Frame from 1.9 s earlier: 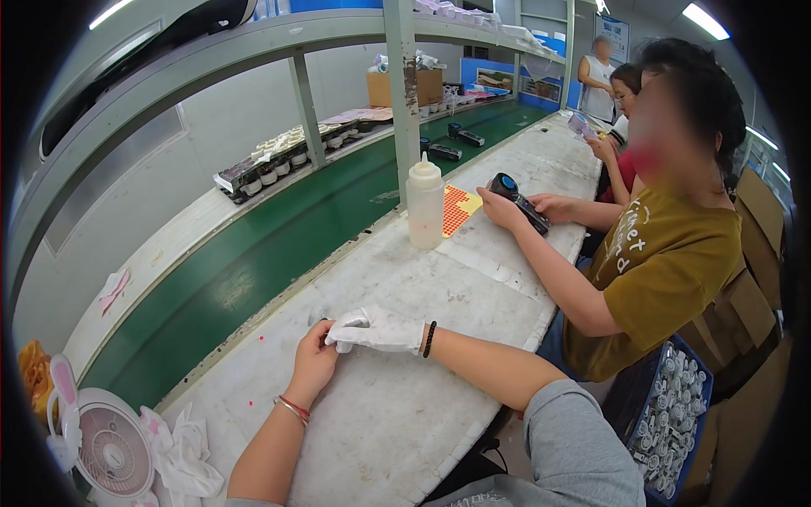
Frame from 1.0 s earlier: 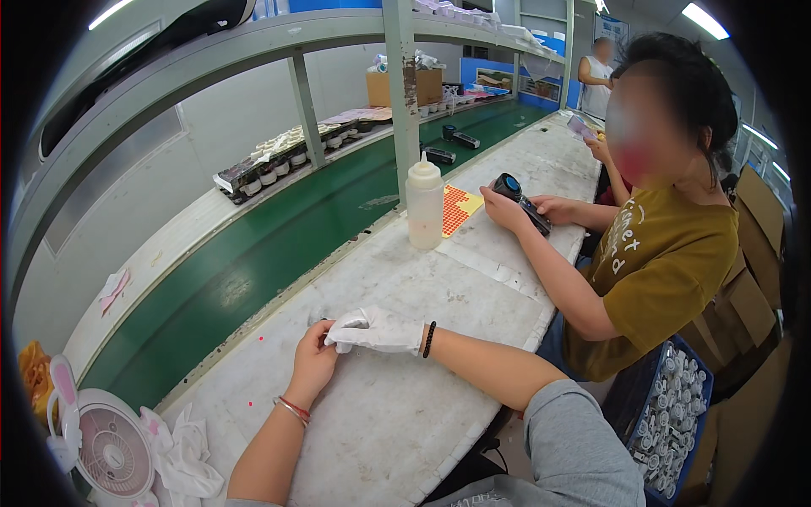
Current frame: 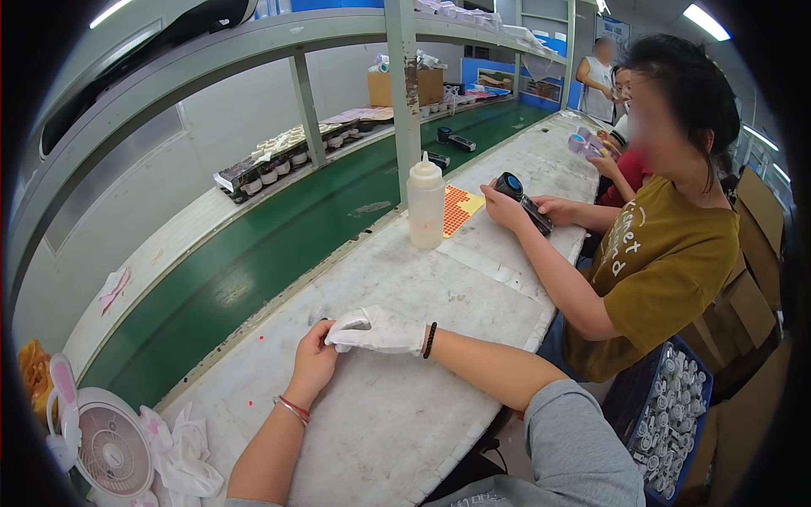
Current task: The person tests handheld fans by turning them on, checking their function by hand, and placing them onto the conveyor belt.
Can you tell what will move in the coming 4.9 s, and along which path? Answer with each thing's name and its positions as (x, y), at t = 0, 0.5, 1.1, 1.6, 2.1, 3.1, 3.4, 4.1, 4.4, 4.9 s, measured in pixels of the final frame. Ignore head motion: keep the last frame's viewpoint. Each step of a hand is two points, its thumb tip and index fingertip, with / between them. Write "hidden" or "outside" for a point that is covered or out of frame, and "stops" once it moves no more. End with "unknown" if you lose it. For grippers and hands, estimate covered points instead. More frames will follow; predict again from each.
black handheld fan with blue center: (525, 203) (525, 203) (525, 203) (525, 203) (525, 203) (525, 203) (525, 203) (525, 203) (331, 205) (319, 225)

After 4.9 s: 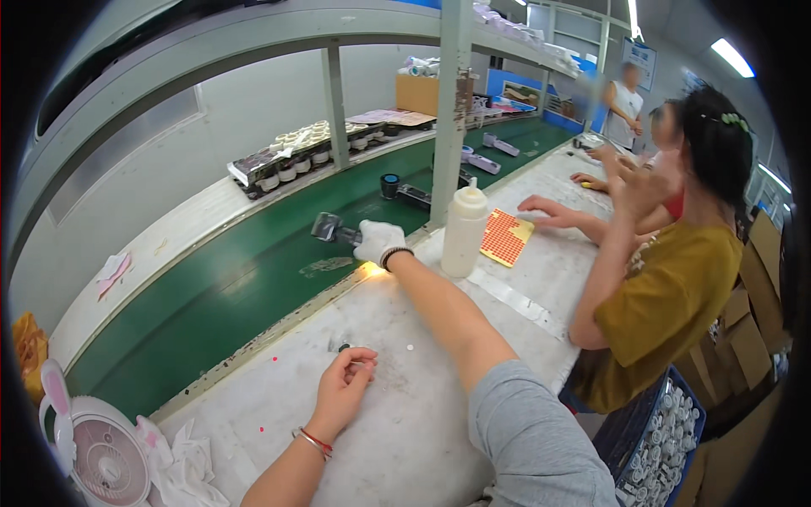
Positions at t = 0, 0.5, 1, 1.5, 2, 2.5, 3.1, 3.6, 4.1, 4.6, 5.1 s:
black handheld fan with blue center: (345, 234) (408, 362) (390, 370) (386, 376) (386, 376) (428, 394) (413, 395) (412, 396) (417, 387) (410, 398) (414, 373)
left hand: (372, 365)/(374, 355) (360, 350)/(366, 336) (416, 394)/(385, 337) (414, 394)/(386, 335) (420, 395)/(388, 332) (417, 400)/(408, 350) (424, 409)/(406, 347) (419, 401)/(395, 340) (402, 382)/(382, 333) (392, 365)/(413, 370) (394, 371)/(402, 351)
right hand: (360, 248)/(368, 237) (408, 328)/(396, 334) (395, 362)/(389, 342) (395, 362)/(387, 343) (392, 360)/(389, 336) (436, 300)/(420, 291) (444, 307)/(427, 282) (441, 318)/(436, 279) (444, 304)/(431, 285) (436, 319)/(424, 290) (454, 281)/(428, 285)

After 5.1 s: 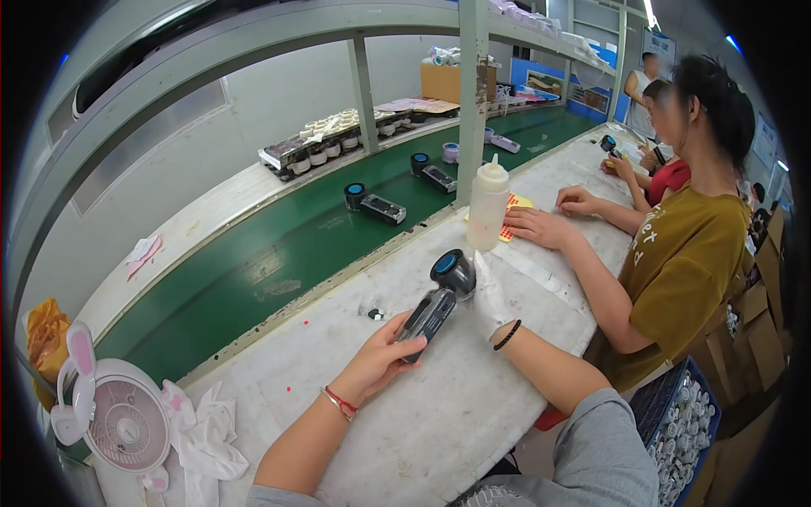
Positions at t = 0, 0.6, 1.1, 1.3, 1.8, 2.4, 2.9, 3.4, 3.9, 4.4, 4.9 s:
black handheld fan with blue center: (436, 304) (324, 241) (254, 256) (171, 327) stops
black handheld fan with blue center: (375, 204) (375, 204) (357, 206) (341, 225) (385, 289) (378, 287) (405, 301) (406, 307) (401, 302) (409, 307) (412, 308)
left hand: (418, 331)/(426, 315) (325, 283)/(307, 272) (266, 282)/(236, 277) (308, 280)/(289, 273) (394, 320)/(398, 300) (404, 324)/(409, 297) (396, 319)/(433, 319) (421, 348)/(436, 330) (437, 369)/(439, 330) (415, 356)/(443, 340) (388, 319)/(419, 326)
right hand: (475, 252)/(451, 256) (407, 256)/(409, 250) (358, 233)/(368, 216) (342, 242)/(348, 257) (400, 320)/(398, 317) (432, 291)/(434, 285) (446, 271)/(445, 254) (419, 312)/(442, 249) (414, 320)/(435, 249) (434, 303)/(440, 261) (456, 262)/(436, 259)

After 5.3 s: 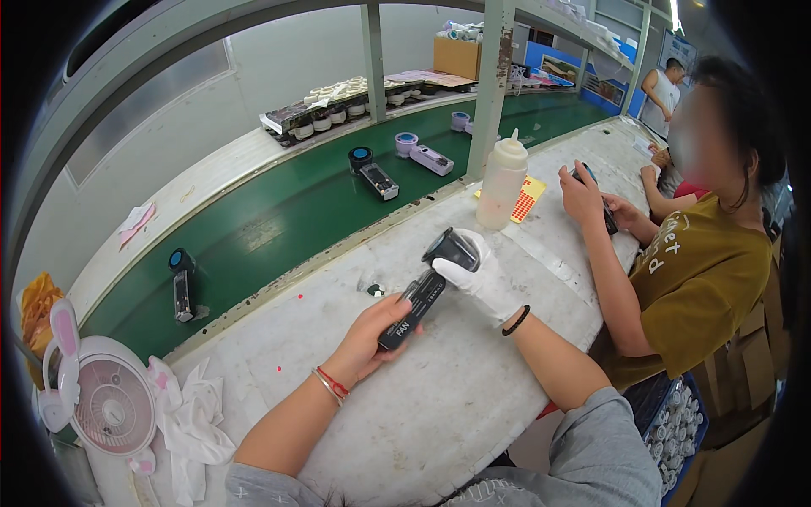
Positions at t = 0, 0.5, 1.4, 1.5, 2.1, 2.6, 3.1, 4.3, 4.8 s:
black handheld fan with blue center: (427, 290) (239, 250) (159, 304) stops
black handheld fan with blue center: (374, 174) (374, 174) (409, 283) (405, 282) (439, 322) (437, 302) (439, 324) (391, 278) (225, 248)
left hand: (401, 298)/(419, 300) (259, 270)/(238, 260) (417, 304)/(418, 276) (416, 306)/(417, 274) (426, 331)/(452, 322) (426, 337)/(418, 294) (411, 315)/(447, 328) (389, 286)/(399, 294) (268, 264)/(260, 258)
right hand: (451, 247)/(444, 233) (382, 211)/(395, 189) (399, 337)/(402, 322) (402, 332)/(406, 320) (454, 277)/(447, 247) (450, 278)/(447, 242) (471, 258)/(452, 251) (453, 256)/(444, 246) (366, 222)/(377, 192)

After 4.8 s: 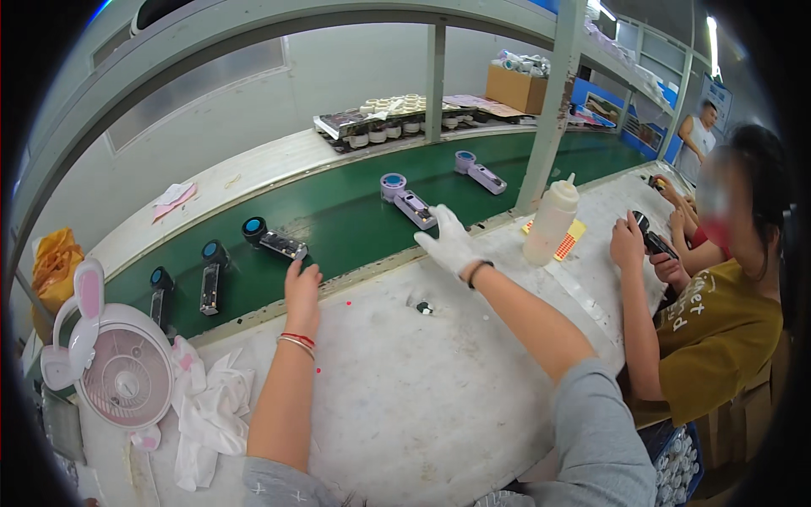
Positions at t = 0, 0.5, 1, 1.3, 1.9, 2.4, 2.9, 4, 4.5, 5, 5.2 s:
black handheld fan with blue center: (275, 241) (266, 255) stops
lavender handheld fan with blue center: (408, 203) (388, 245) (479, 338) (480, 348) (481, 308) (479, 311) (491, 304) (497, 296) (517, 305) stops
left hand: (313, 264)/(303, 257) (388, 269)/(390, 263) (483, 368)/(484, 339) (476, 377)/(491, 351) (436, 307)/(461, 332) (429, 304)/(462, 334) (464, 329)/(466, 327) (466, 355)/(466, 298) (481, 364)/(474, 307) (481, 363)/(466, 316) (479, 359)/(463, 318)
right hand: (417, 239)/(431, 211) (412, 261)/(407, 270) (487, 308)/(485, 275) (509, 288)/(486, 282) (495, 288)/(506, 250) (522, 269)/(507, 260) (477, 297)/(499, 253) (477, 302)/(472, 281) (511, 335)/(480, 274) (481, 344)/(462, 295) (472, 341)/(459, 304)

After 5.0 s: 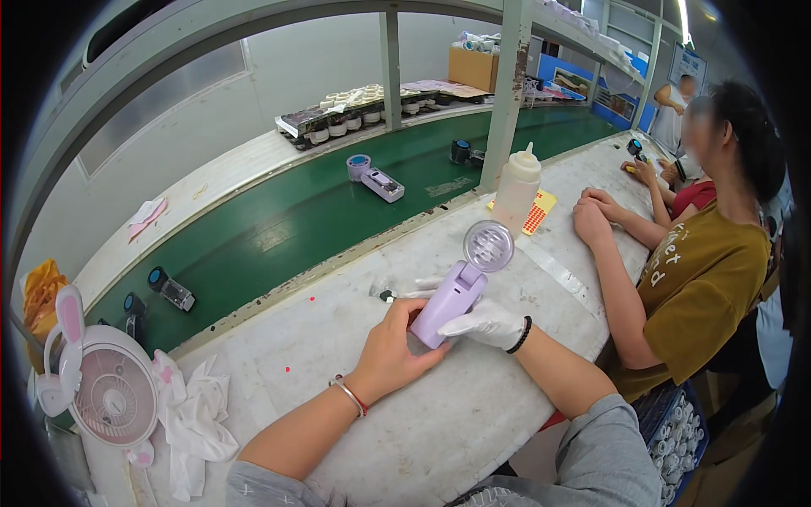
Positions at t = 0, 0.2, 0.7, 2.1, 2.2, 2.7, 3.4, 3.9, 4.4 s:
lavender handheld fan with blue center: (461, 285) (461, 285) (351, 230) (270, 240) stops
lavender handheld fan with blue center: (375, 179) (375, 179) (375, 179) (374, 285) (373, 285) (420, 297) (433, 311) (436, 315) (428, 316)
left hand: (450, 348)/(429, 301) (448, 344)/(426, 303) (427, 322)/(416, 312) (416, 301)/(405, 283) (411, 299)/(405, 283) (408, 301)/(436, 303) (408, 297)/(437, 323) (409, 297)/(440, 326) (414, 328)/(432, 313)
right hand: (446, 328)/(425, 279) (438, 326)/(424, 289) (350, 247)/(369, 222) (417, 323)/(407, 301) (420, 315)/(410, 299) (442, 278)/(436, 253) (441, 306)/(467, 238) (462, 265)/(459, 249) (468, 265)/(451, 251)

